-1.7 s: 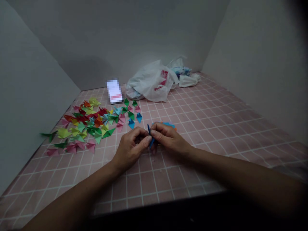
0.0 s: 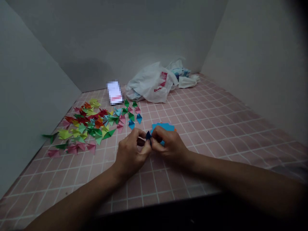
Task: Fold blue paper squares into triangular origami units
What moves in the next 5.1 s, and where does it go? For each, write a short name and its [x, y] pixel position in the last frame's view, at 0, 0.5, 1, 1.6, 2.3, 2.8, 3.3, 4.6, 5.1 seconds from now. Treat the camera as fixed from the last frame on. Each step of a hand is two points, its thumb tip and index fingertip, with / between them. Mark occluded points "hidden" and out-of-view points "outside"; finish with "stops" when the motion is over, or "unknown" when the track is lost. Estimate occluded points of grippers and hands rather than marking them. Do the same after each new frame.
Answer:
folded blue origami paper: [149, 136] [153, 139] [155, 138] [150, 147] [149, 144] [147, 139] [146, 129] [147, 132] [147, 132]
left hand: [147, 140]/[146, 139] [146, 141]/[148, 145] [144, 137]/[147, 135] [150, 136]/[148, 144] [147, 134]/[145, 141] [145, 131]/[143, 139] [145, 129]/[140, 131] [145, 132]/[141, 129] [145, 132]/[141, 130]
right hand: [151, 139]/[157, 142] [158, 141]/[154, 135] [159, 136]/[157, 139] [151, 144]/[149, 147] [152, 140]/[152, 145] [149, 138]/[154, 143] [146, 135]/[151, 137] [152, 134]/[154, 139] [151, 134]/[154, 139]

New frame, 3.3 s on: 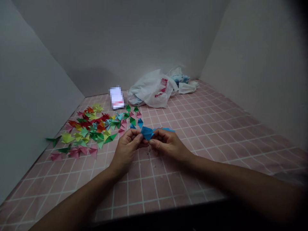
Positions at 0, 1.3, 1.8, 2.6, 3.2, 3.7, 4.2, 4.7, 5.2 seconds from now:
folded blue origami paper: [147, 133] [148, 137] [148, 137] [149, 137] [149, 139] [151, 141] [151, 142] [149, 142] [148, 142]
left hand: [146, 134]/[142, 136] [147, 137]/[143, 134] [146, 137]/[143, 135] [148, 139]/[146, 137] [146, 139]/[146, 141] [149, 141]/[149, 143] [149, 141]/[147, 140] [149, 142]/[144, 137] [151, 144]/[147, 136]
right hand: [148, 140]/[152, 142] [154, 139]/[156, 143] [153, 139]/[155, 144] stops

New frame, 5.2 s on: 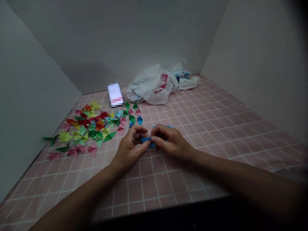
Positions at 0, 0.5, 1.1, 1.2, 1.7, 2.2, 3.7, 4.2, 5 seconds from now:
left hand: [151, 142]/[146, 134] [151, 139]/[146, 130] [150, 137]/[144, 130] [149, 137]/[143, 130] [152, 140]/[150, 141] [150, 139]/[149, 142] [149, 138]/[143, 134] [146, 134]/[145, 139] [148, 138]/[145, 136]

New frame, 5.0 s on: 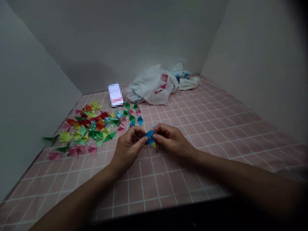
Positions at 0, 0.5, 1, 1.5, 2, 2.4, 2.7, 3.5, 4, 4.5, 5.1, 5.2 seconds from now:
folded blue origami paper: [150, 137] [150, 139] [150, 137] [151, 140] [152, 142] [150, 143] [151, 144] [151, 145] [154, 141] [152, 145] stops
left hand: [148, 138]/[146, 136] [149, 138]/[145, 142] [149, 139]/[148, 139] [149, 139]/[148, 142] [149, 139]/[149, 140] [149, 138]/[150, 141] [150, 139]/[150, 142] [151, 139]/[149, 143] [150, 138]/[154, 138] [151, 141]/[150, 141] stops

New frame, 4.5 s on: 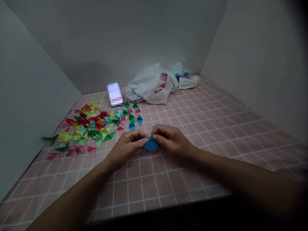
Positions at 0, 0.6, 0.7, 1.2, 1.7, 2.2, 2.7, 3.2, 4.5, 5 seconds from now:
folded blue origami paper: [151, 144] [150, 144] [151, 145] [151, 148] [152, 150] [154, 138] [153, 142] [154, 144] [150, 134] [148, 138]
left hand: [150, 140]/[150, 141] [150, 140]/[148, 141] [150, 141]/[148, 142] [150, 144]/[148, 146] [152, 145]/[149, 147] [153, 141]/[149, 135] [150, 148]/[153, 150] [152, 150]/[153, 152] [149, 138]/[149, 142] [150, 138]/[148, 141]
right hand: [151, 137]/[155, 141] [151, 139]/[152, 140] [151, 140]/[153, 141] [151, 142]/[153, 144] [151, 143]/[155, 145] [154, 132]/[158, 135] [153, 138]/[155, 142] [152, 139]/[156, 142] [153, 132]/[157, 136] [150, 137]/[155, 140]

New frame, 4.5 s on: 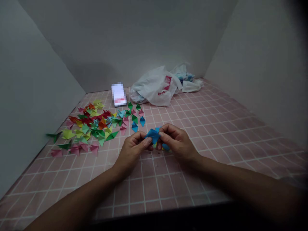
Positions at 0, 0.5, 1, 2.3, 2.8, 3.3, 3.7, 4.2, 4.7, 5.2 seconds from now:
folded blue origami paper: [153, 135] [151, 139] [151, 139] [153, 136] [151, 133] [156, 142] [155, 146] [154, 139] [153, 138] [152, 135]
left hand: [152, 139]/[152, 143] [153, 139]/[151, 142] [153, 138]/[149, 143] [150, 135]/[147, 142] [149, 136]/[147, 138] [155, 141]/[151, 142] [155, 140]/[152, 143] [152, 138]/[149, 142] [151, 139]/[147, 136] [152, 138]/[146, 136]
right hand: [157, 134]/[160, 137] [153, 138]/[158, 141] [157, 133]/[156, 142] [156, 136]/[159, 140] [155, 137]/[158, 139] [155, 136]/[159, 142] [155, 139]/[159, 145] [155, 135]/[158, 136] [154, 139]/[156, 130] [154, 139]/[158, 135]

